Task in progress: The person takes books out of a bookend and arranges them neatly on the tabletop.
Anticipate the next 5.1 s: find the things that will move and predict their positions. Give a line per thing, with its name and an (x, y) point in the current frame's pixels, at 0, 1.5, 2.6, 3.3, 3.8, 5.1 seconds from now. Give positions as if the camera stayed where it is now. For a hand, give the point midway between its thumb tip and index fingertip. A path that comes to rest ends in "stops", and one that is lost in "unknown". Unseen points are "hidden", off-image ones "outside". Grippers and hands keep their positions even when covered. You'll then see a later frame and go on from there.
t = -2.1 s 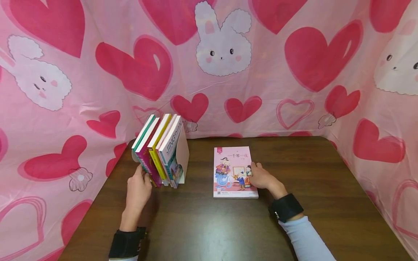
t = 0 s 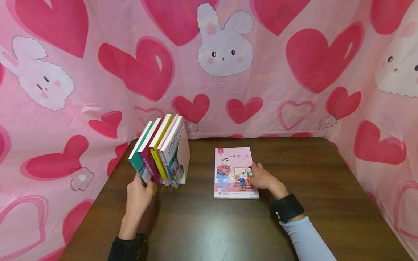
green and yellow book: (142, 155) (141, 160) (140, 165) (137, 167) (135, 171) (130, 179)
left hand: (146, 174) (144, 172) (141, 177) (137, 180) (134, 183) (128, 193)

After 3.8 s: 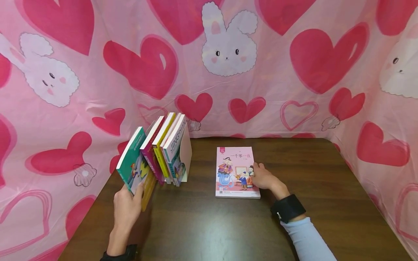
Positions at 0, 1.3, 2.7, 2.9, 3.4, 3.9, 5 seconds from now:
green and yellow book: (138, 168) (133, 176) (133, 187) (137, 189) (141, 189) (145, 188) (158, 185)
left hand: (136, 180) (130, 189) (132, 202) (135, 202) (140, 204) (144, 203) (155, 196)

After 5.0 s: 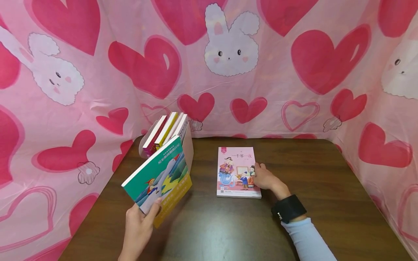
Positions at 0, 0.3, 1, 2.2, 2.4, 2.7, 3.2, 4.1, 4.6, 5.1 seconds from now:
green and yellow book: (160, 183) (164, 180) (173, 173) (184, 175) (185, 175) (186, 174) (189, 172) (198, 173) (206, 170) (212, 167)
left hand: (157, 194) (160, 192) (168, 181) (173, 175) (174, 175) (175, 175) (172, 176) (176, 178) (184, 173) (190, 169)
right hand: (255, 172) (254, 173) (226, 159) (205, 169) (206, 168) (208, 168) (210, 166) (217, 168) (225, 167) (230, 166)

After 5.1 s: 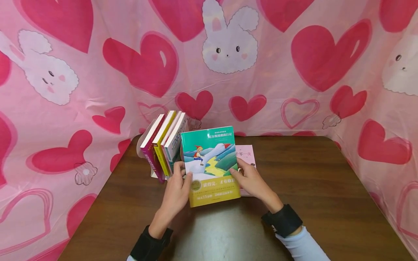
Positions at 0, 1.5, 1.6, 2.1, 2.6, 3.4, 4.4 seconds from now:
green and yellow book: (211, 167) (227, 163) (227, 163) (232, 163) (235, 164) (238, 166) (238, 168)
left hand: (189, 169) (207, 163) (208, 163) (214, 162) (217, 163) (221, 165) (221, 169)
right hand: (229, 166) (244, 165) (245, 165) (251, 163) (252, 165) (254, 168) (255, 170)

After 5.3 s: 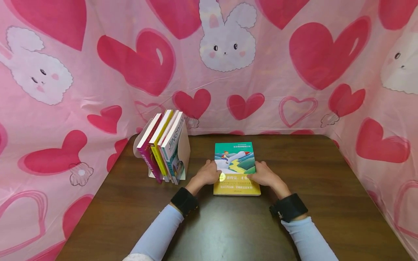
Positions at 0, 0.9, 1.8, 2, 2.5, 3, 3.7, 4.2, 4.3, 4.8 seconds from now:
left hand: (218, 170) (216, 166) (192, 176) (186, 180) (160, 181) (152, 167) (153, 159) stops

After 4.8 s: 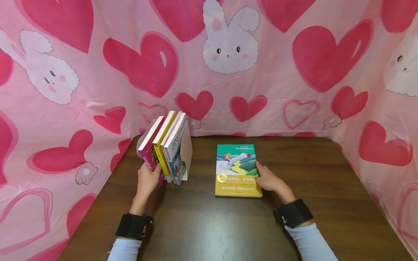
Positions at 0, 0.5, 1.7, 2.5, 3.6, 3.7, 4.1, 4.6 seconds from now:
thick magenta book: (151, 150) (150, 153) (148, 154) (147, 157) (145, 161) (145, 162) (145, 164) (144, 166)
left hand: (156, 159) (156, 163) (152, 161) (149, 164) (147, 171) (147, 171) (146, 173) (145, 176)

